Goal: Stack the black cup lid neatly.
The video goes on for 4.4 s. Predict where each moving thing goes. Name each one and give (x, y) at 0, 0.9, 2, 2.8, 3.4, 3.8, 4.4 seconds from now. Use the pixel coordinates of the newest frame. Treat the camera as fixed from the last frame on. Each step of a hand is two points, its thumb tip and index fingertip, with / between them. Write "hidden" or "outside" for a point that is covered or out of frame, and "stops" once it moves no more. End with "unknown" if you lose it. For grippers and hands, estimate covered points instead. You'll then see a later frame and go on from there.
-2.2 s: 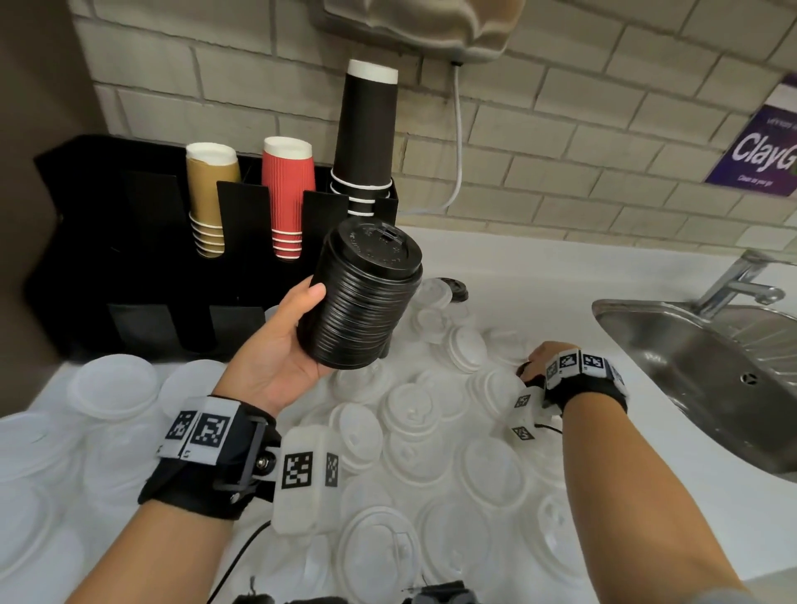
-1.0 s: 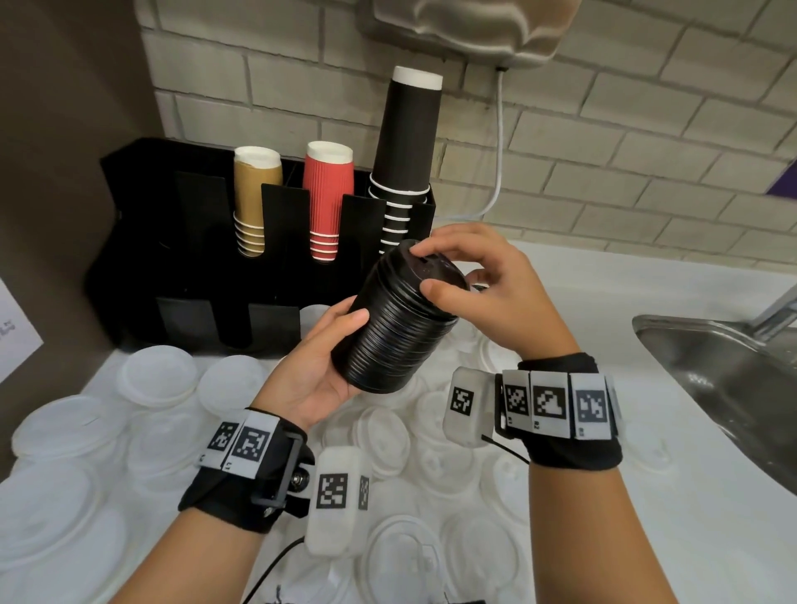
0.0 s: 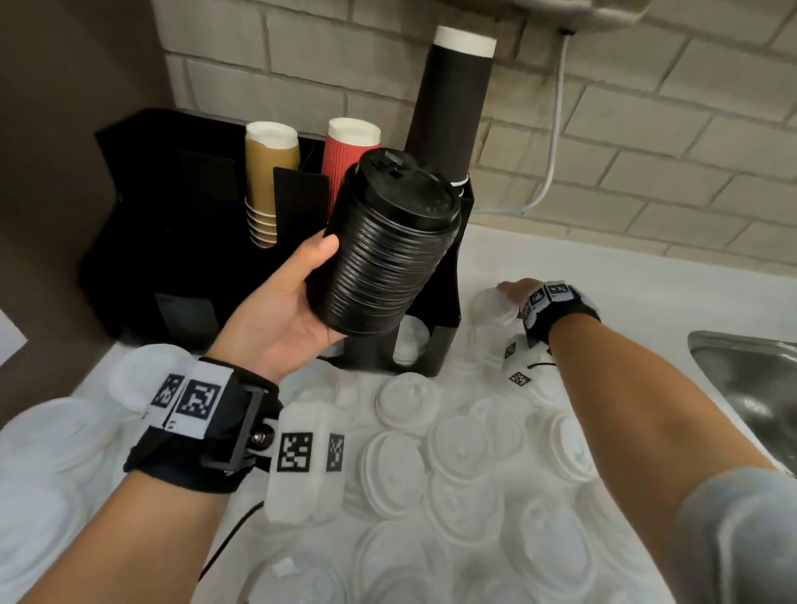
stack of black cup lids: (384, 243) (376, 257) (389, 338) (350, 307) outside outside outside
black cup lid: (407, 188) (403, 205) hidden hidden hidden hidden hidden
black cup lid: (515, 320) (501, 320) (432, 274) (376, 236) outside outside outside
left hand: (337, 240)/(366, 231) (328, 256)/(352, 242) (350, 328)/(365, 296) (299, 310)/(338, 290) outside outside outside
right hand: (514, 312)/(504, 282) (484, 326)/(488, 309) (426, 283)/(421, 249) (432, 226)/(446, 227) unknown

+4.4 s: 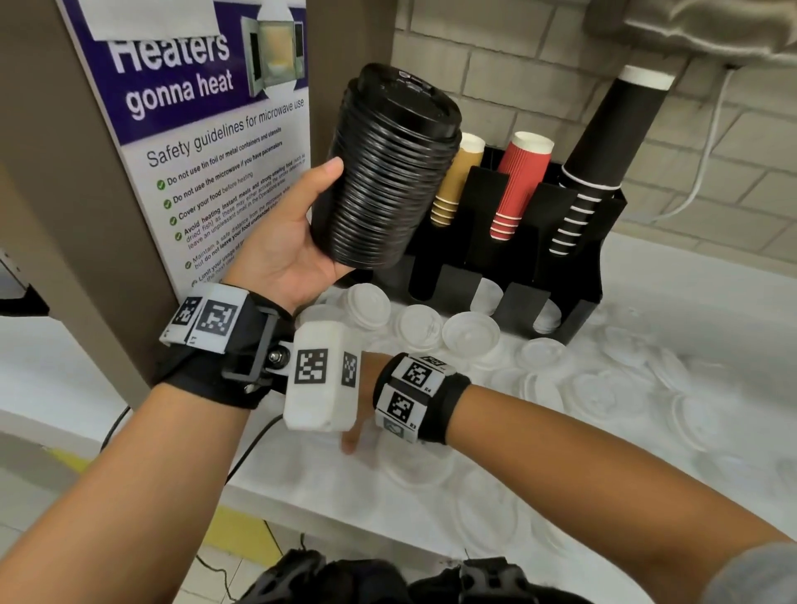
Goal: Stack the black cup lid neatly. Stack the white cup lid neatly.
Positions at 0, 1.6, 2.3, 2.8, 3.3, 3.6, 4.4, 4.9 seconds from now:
stack of black cup lids: (387, 168) (393, 148) (396, 155) (383, 150) (413, 202) (418, 222) (322, 377) (310, 378)
black cup lid: (408, 98) (413, 72) (418, 83) (401, 75) (421, 135) (423, 154) hidden hidden
left hand: (344, 166)/(376, 167) (350, 148)/(383, 151) (354, 156)/(383, 158) (339, 152)/(371, 151) (382, 207)/(396, 203) (418, 248)/(359, 155) (372, 317)/(338, 332) (365, 321)/(343, 342)
right hand: (343, 441)/(304, 385) (415, 357)/(392, 296) (318, 338)/(307, 323) (383, 319)/(356, 271) (465, 209)/(416, 213) (469, 231)/(421, 224) (332, 405)/(338, 351) (317, 403)/(336, 351)

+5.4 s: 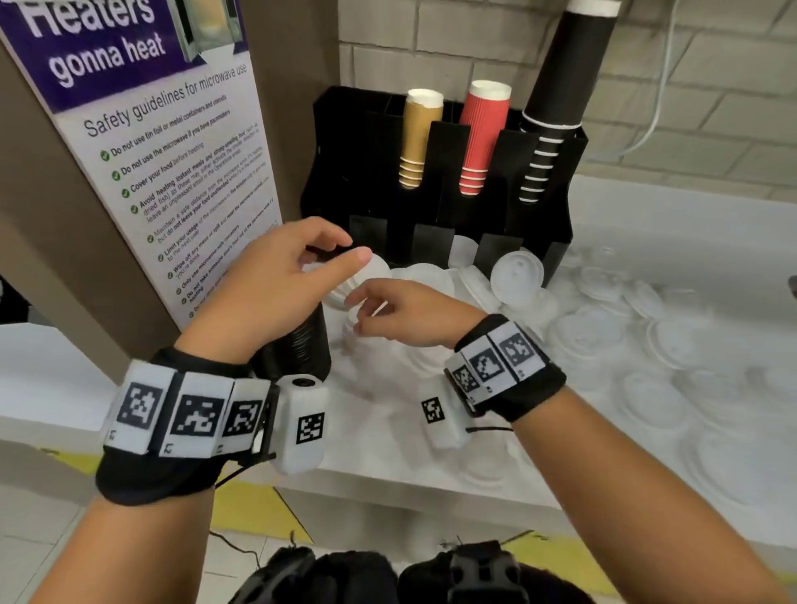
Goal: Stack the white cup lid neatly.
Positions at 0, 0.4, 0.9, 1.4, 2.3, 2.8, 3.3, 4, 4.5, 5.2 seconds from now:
stack of white cup lids: hidden (471, 452) (454, 298) (348, 229) (319, 221) (365, 214) (366, 215) (408, 241) (405, 248) (364, 233)
white cup lid: (462, 252) (462, 252) hidden hidden hidden (459, 254) (459, 245) (416, 237) (415, 243) hidden
white cup lid: hidden hidden hidden (420, 287) (420, 287) (420, 287) (420, 287) hidden hidden (403, 288)
left hand: (367, 244)/(359, 242) (414, 256)/(420, 252) (406, 235)/(415, 235) (325, 187)/(349, 194) (296, 174)/(326, 175) (354, 167)/(379, 173) (354, 169)/(378, 173) (384, 190)/(438, 193) (394, 200)/(432, 205) (359, 190)/(365, 193)
right hand: (350, 326)/(342, 300) (503, 485)/(428, 426) (457, 330)/(429, 274) (420, 227)/(409, 212) (362, 234)/(373, 226) (453, 230)/(457, 223) (463, 235)/(475, 226) (438, 220)/(412, 210) (409, 257)/(403, 202) (413, 311)/(397, 264)

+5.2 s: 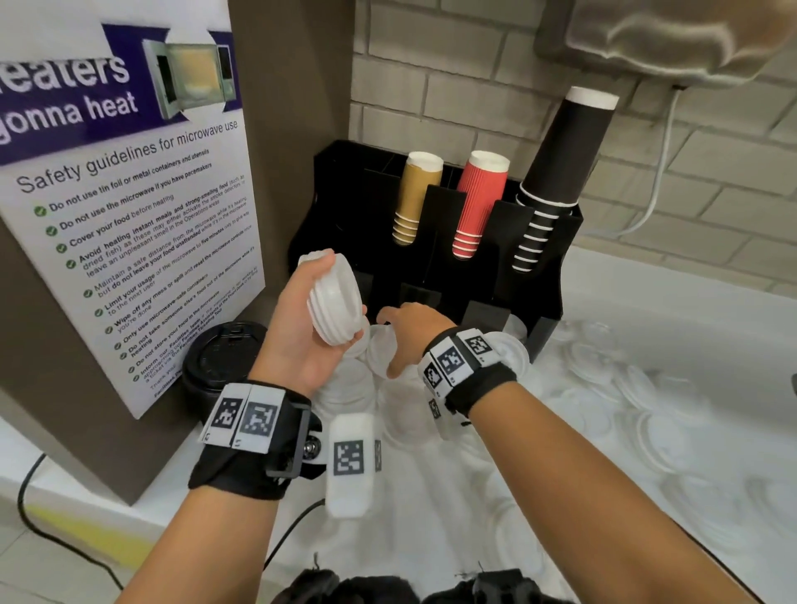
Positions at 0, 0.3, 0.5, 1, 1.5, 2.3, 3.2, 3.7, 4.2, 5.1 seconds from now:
stack of white cup lids: (334, 299) (341, 302) (358, 305) (349, 295) (267, 257) (273, 260) (277, 246) (319, 270) (309, 266) (263, 266)
white cup lid: (381, 349) (408, 288) (389, 283) (361, 292) hidden hidden hidden hidden hidden hidden
white cup lid: hidden hidden hidden hidden (333, 331) (329, 333) (342, 234) (342, 260) (326, 262) hidden
left hand: (333, 256)/(341, 258) (338, 263)/(355, 259) (352, 256)/(395, 263) (353, 253)/(372, 251) (258, 213)/(281, 224) (265, 216)/(292, 226) (273, 205)/(289, 211) (315, 219)/(344, 230) (312, 227)/(327, 229) (257, 226)/(279, 231)
right hand: (389, 375)/(379, 322) (400, 294)/(407, 249) (385, 301)/(389, 237) (359, 312)/(361, 238) (329, 332)/(331, 289) (322, 334)/(324, 288) (334, 232)/(360, 204) (348, 272)/(340, 216) (340, 254)/(340, 211) (313, 389)/(285, 325)

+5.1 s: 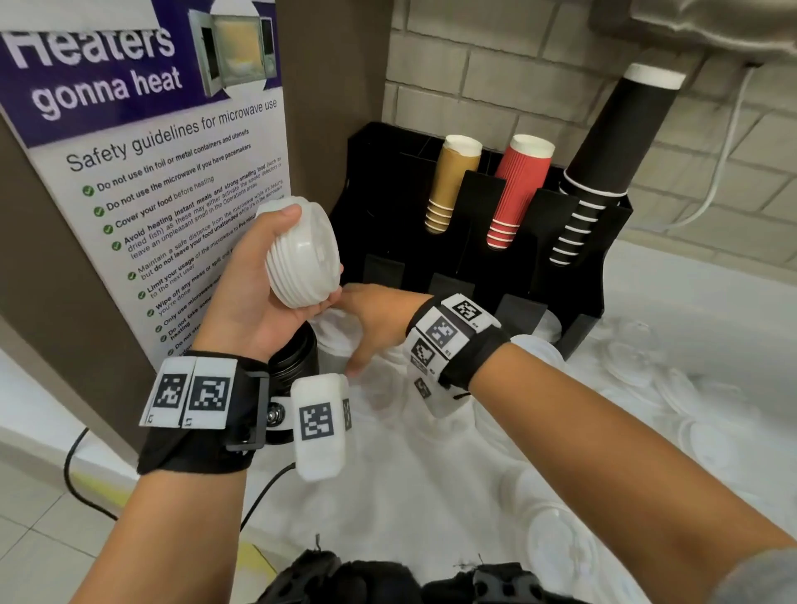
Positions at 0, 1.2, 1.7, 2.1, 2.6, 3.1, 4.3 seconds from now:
stack of white cup lids: (301, 253) (329, 263) (312, 251) (339, 265) (366, 275) (320, 246) (294, 239)
white cup lid: (336, 336) (357, 340) (344, 370) (399, 294) (389, 270) hidden hidden
left hand: (298, 211)/(319, 216) (339, 225)/(343, 229) (313, 213)/(325, 213) (354, 233)/(345, 218) (374, 239)/(379, 230) (323, 211)/(327, 202) (296, 206)/(302, 194)
right hand: (344, 378)/(317, 312) (382, 360)/(383, 313) (358, 418)/(349, 363) (403, 284)/(412, 288) (388, 279)/(398, 214) (357, 250)/(358, 249) (322, 338)/(323, 298)

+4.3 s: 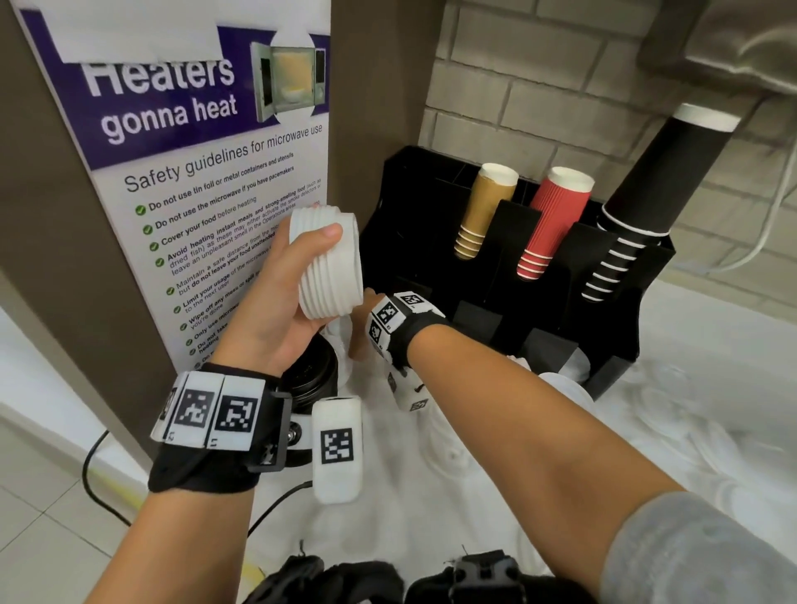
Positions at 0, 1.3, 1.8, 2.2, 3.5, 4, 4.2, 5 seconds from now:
stack of white cup lids: (327, 262) (332, 258) (329, 258) (341, 268) (401, 312) (388, 310) stops
white cup lid: hidden hidden hidden hidden (464, 441) (446, 451) (449, 454) (451, 438)
left hand: (333, 230)/(338, 216) (336, 223)/(344, 209) (334, 223)/(339, 208) (355, 231)/(351, 218) (411, 284)/(410, 263) (397, 283)/(396, 263) stops
right hand: (342, 356)/(346, 315) (363, 320)/(360, 310) (338, 359)/(359, 333) (342, 314)/(360, 258) (459, 386)/(467, 378) (449, 482)/(417, 426) (473, 464)/(414, 425) (466, 435)/(420, 406)

